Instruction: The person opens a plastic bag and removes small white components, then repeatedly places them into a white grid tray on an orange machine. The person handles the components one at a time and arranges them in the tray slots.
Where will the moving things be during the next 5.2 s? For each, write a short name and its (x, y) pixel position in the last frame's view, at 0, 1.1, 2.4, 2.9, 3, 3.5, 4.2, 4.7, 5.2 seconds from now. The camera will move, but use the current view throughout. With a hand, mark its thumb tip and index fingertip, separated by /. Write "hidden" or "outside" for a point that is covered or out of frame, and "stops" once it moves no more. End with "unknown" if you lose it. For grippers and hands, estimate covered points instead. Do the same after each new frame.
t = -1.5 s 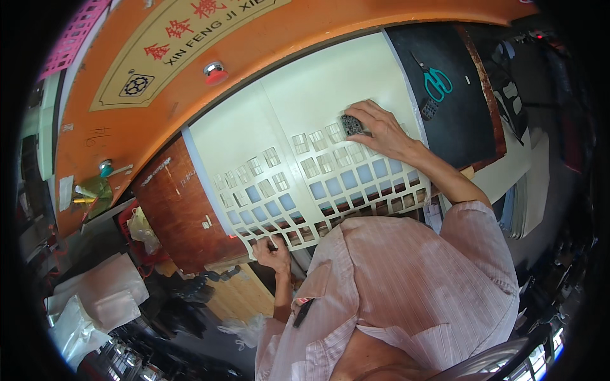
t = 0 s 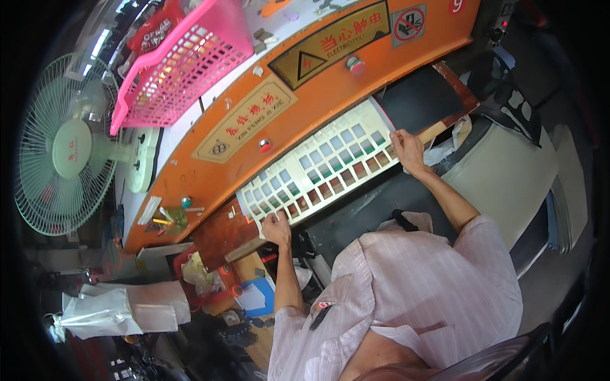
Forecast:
small dark cutting die block: hidden (328, 112) hidden hidden hidden (331, 117) (345, 118) (341, 110) hidden
white sheet with grid cutouts: (316, 167) (321, 181) (318, 168) (318, 168) (317, 167) (318, 167) (323, 183) (317, 167) (316, 162)
left hand: (278, 212)/(278, 219) (293, 245)/(292, 250) (279, 212)/(279, 221) (278, 212)/(277, 219) (280, 213)/(279, 221) (289, 231)/(288, 241) (292, 246)/(290, 251) (287, 231)/(287, 238) (281, 216)/(281, 224)
right hand: (392, 134)/(395, 139) (329, 119)/(331, 114) (378, 98)/(381, 98) (392, 137)/(400, 141) (392, 136)/(401, 143) (345, 121)/(343, 106) (351, 129)/(343, 115) (349, 94)/(351, 91) (349, 78)/(354, 79)

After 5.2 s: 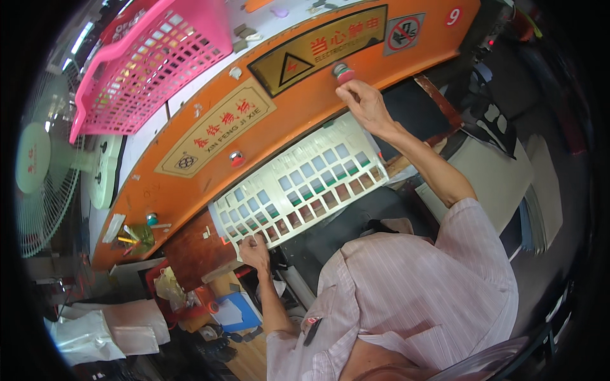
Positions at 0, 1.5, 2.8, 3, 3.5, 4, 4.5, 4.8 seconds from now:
small dark cutting die block: hidden (328, 132) (337, 114) (337, 114) (337, 114) (337, 114) (348, 143) (345, 145)
white sheet with grid cutouts: (294, 179) (297, 191) (294, 181) (293, 178) (293, 186) (292, 185) (297, 204) (301, 208)
left hand: (256, 235)/(255, 243) (268, 262)/(267, 269) (259, 239)/(259, 246) (255, 235)/(255, 243) (255, 230)/(253, 238) (263, 235)/(264, 244) (277, 273)/(277, 280) (282, 282)/(280, 287)
right hand: (340, 93)/(345, 94) (331, 144)/(326, 130) (346, 88)/(348, 88) (349, 92)/(351, 93) (374, 153)/(378, 147) (381, 151)/(384, 150) (354, 153)/(345, 135) (358, 156)/(345, 142)

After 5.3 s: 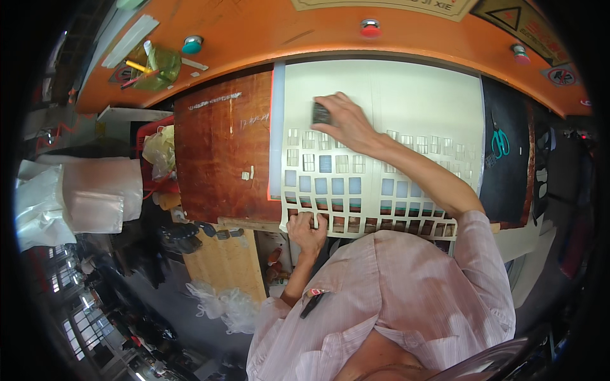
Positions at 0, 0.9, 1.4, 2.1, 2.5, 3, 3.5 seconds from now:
small dark cutting die block: (321, 113) (294, 113) (294, 113) (294, 113) (294, 113) (294, 113) (327, 82)
white sheet with grid cutouts: (375, 145) (380, 147) (383, 161) (388, 173) (388, 166) (377, 148) (373, 143)
left hand: (319, 215)/(314, 220) (321, 211)/(317, 213) (318, 196)/(312, 200) (313, 195)/(305, 202) (315, 195)/(309, 201) (319, 212)/(314, 217) (317, 221)/(314, 224)
right hand: (315, 127)/(316, 100) (392, 129)/(393, 120) (538, 151)/(535, 143) (477, 217)/(478, 212) (482, 214)/(475, 212) (327, 123)/(336, 97) (326, 87)/(332, 78)

